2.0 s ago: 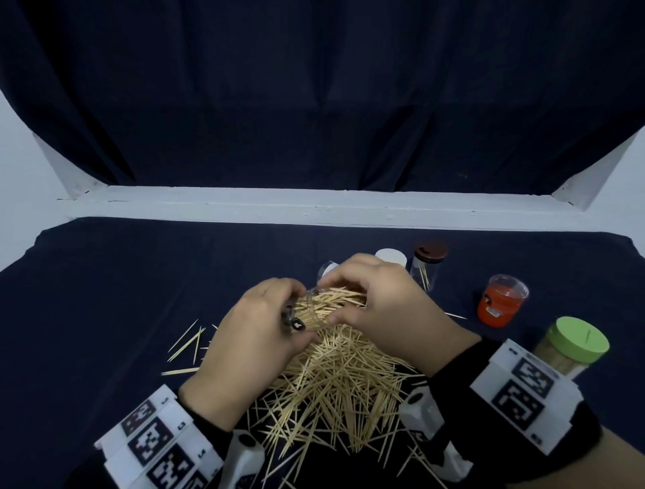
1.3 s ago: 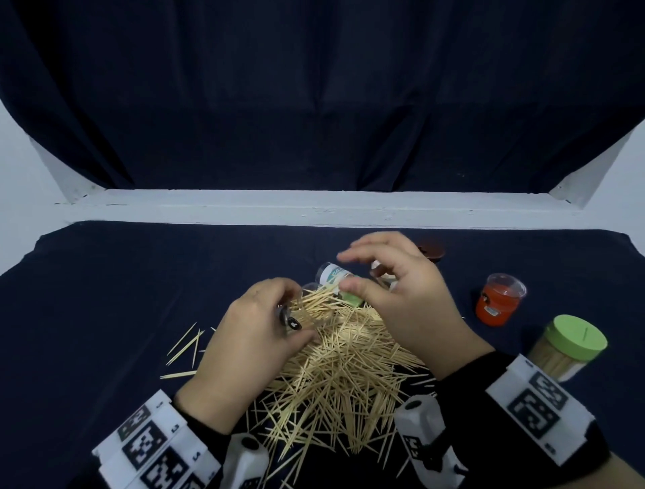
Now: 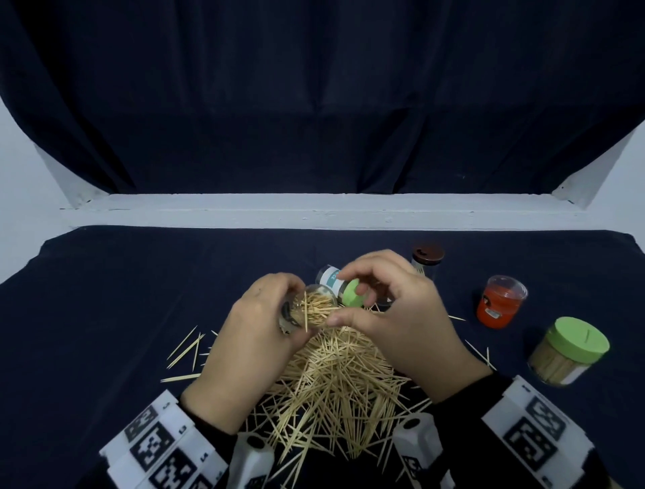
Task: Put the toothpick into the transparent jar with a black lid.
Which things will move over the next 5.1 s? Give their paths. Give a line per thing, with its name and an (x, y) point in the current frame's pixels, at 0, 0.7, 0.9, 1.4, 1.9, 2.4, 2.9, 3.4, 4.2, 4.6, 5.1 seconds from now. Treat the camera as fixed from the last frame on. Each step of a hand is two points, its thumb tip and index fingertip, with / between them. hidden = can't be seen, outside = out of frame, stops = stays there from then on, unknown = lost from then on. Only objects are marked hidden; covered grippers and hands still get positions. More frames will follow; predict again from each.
small transparent toothpick jar: (307, 309) (309, 311) (308, 306) (311, 304) (302, 304) (301, 299) (310, 310) (291, 315) (296, 315) (298, 316) (304, 318)
left hand: (318, 332)/(309, 296) (322, 332)/(312, 295) (320, 327)/(311, 291) (317, 326)/(312, 290) (308, 326)/(306, 290) (310, 318)/(307, 279) (320, 332)/(322, 294) (301, 341)/(291, 302) (305, 341)/(294, 303) (307, 339)/(298, 303) (311, 341)/(303, 305)
right hand: (324, 317)/(334, 282) (326, 304)/(331, 286) (321, 320)/(315, 315) (332, 305)/(329, 300) (331, 321)/(309, 301) (322, 318)/(306, 302) (328, 310)/(324, 313) (457, 488)/(455, 423) (388, 358)/(383, 324) (393, 380)/(381, 335) (384, 383)/(374, 335)

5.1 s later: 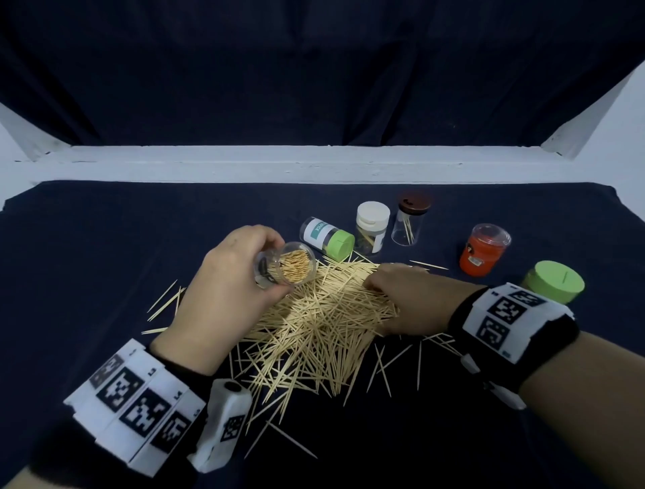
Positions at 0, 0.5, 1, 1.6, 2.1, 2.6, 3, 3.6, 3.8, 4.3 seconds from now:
small transparent toothpick jar: (286, 265) (287, 267) (289, 269) (287, 266) (285, 269) (283, 268) (279, 267) (285, 268) (280, 266) (264, 261)
bunch of wooden toothpicks: hidden (352, 289) (365, 270) (331, 256) (309, 262) (307, 258) (302, 259) (304, 262) (298, 261) (298, 249)
left hand: (294, 288)/(285, 251) (296, 289)/(284, 253) (297, 292)/(287, 257) (305, 288)/(290, 253) (300, 285)/(291, 257) (299, 289)/(290, 251) (302, 286)/(289, 267) (297, 291)/(290, 255) (292, 290)/(288, 253) (282, 283)/(266, 252)
right hand: (367, 329)/(358, 284) (366, 302)/(367, 299) (401, 276)/(395, 279) (372, 247)/(364, 252) (351, 250)/(334, 248) (350, 254)/(328, 250) (331, 263)/(291, 200) (316, 252)/(308, 249) (307, 260)/(299, 254) (341, 232)/(334, 228)

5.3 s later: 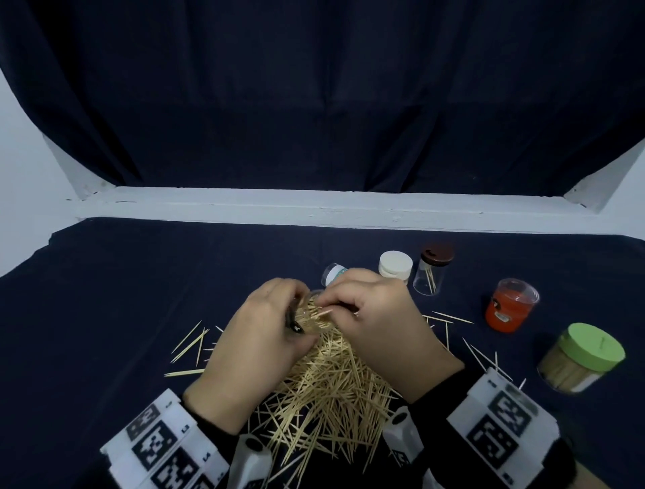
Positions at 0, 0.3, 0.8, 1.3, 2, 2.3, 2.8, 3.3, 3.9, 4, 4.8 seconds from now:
small transparent toothpick jar: (306, 314) (302, 307) (302, 302) (302, 301) (300, 301) (295, 299) (300, 300) (298, 300) (301, 304) (301, 304) (306, 305)
bunch of wooden toothpicks: (319, 313) (315, 304) (312, 301) (309, 301) (306, 301) (301, 297) (307, 298) (306, 296) (308, 306) (306, 304) hidden
left hand: (319, 339)/(313, 303) (314, 329)/(303, 298) (316, 323)/(306, 287) (306, 322)/(301, 284) (304, 324)/(302, 283) (305, 320)/(298, 282) (309, 320)/(301, 281) (311, 321)/(304, 283) (312, 326)/(308, 286) (311, 327)/(309, 287) (318, 330)/(308, 291)
right hand: (323, 310)/(314, 304) (316, 313)/(311, 270) (318, 299)/(318, 285) (322, 293)/(310, 286) (314, 300)/(303, 295) (311, 316)/(299, 311) (317, 307)/(303, 302) (305, 307)/(299, 311) (308, 301)/(302, 299) (307, 302)/(302, 310) (505, 359)/(491, 322)

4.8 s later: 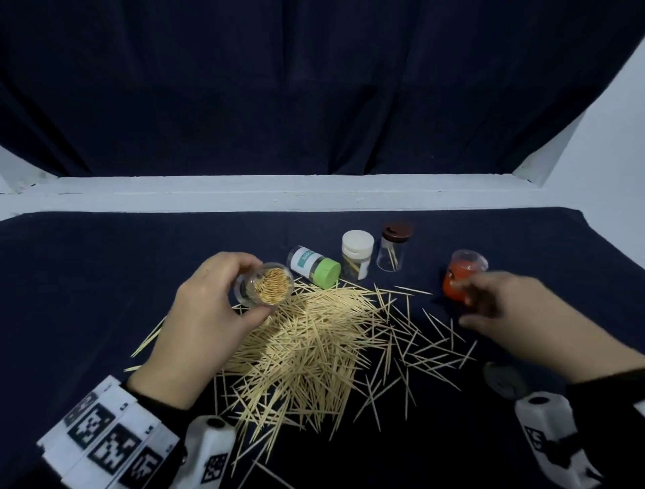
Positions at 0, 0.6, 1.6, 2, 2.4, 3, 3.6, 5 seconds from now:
bunch of wooden toothpicks: hidden hidden hidden hidden hidden (324, 296) (298, 276) (285, 275)
left hand: (278, 309)/(266, 271) (284, 313)/(271, 275) (281, 312)/(267, 275) (282, 314)/(267, 276) (286, 313)/(273, 278) (278, 310)/(261, 277) (275, 312)/(262, 284) (269, 312)/(261, 279)
right hand: (456, 322)/(443, 289) (402, 334)/(402, 336) (327, 313)/(349, 296) (328, 307)/(346, 295) (334, 302)/(340, 293) (349, 299)/(341, 296) (311, 276)/(318, 278) (275, 281)/(276, 273)

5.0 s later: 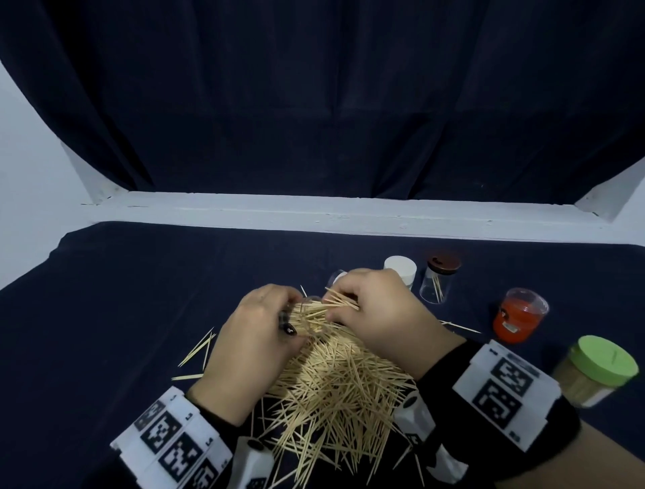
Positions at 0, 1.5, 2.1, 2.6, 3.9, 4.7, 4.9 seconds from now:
bunch of wooden toothpicks: (331, 303) (328, 308) (318, 315) (314, 312) (305, 302) (312, 301) (321, 309)
left hand: (312, 338)/(306, 304) (321, 337)/(316, 302) (322, 333)/(313, 297) (325, 332)/(316, 297) (306, 325)/(306, 291) (309, 329)/(309, 293) (311, 333)/(310, 294)
right hand: (321, 308)/(321, 300) (326, 318)/(315, 294) (319, 301)/(306, 301) (323, 312)/(311, 308) (303, 308)/(297, 305) (310, 313)/(302, 313) (334, 310)/(326, 301)

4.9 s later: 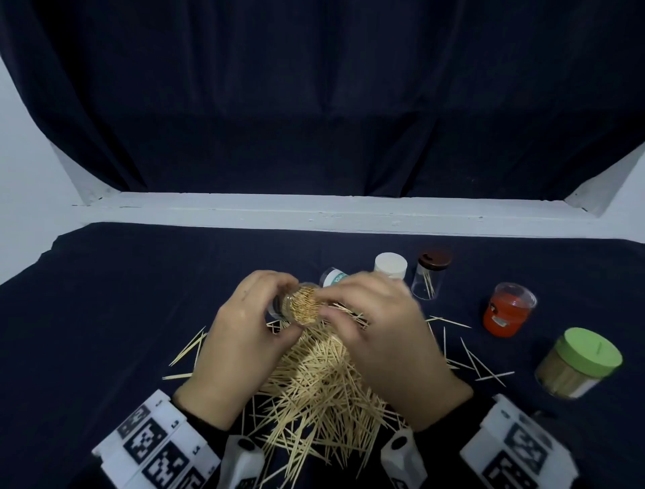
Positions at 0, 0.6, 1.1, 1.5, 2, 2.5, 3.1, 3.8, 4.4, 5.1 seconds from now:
small transparent toothpick jar: (298, 305) (301, 309) (304, 309) (306, 310) (305, 310) (304, 311) (302, 314) (309, 317) (305, 315) (302, 313)
bunch of wooden toothpicks: hidden hidden hidden hidden (384, 368) (374, 341) (383, 309) (323, 312) (329, 304) (318, 302)
left hand: (300, 329)/(298, 290) (307, 333)/(304, 294) (311, 333)/(307, 293) (311, 331)/(305, 294) (311, 333)/(305, 296) (308, 334)/(304, 298) (309, 335)/(302, 303) (312, 343)/(312, 307) (310, 342)/(307, 302) (310, 338)/(307, 298)
right hand: (321, 305)/(314, 296) (412, 388)/(405, 328) (374, 395)/(373, 344) (377, 384)/(374, 353) (389, 380)/(384, 355) (394, 357)/(396, 349) (392, 320)/(394, 323) (361, 307)/(354, 321) (321, 307)/(319, 281) (316, 306)/(313, 291)

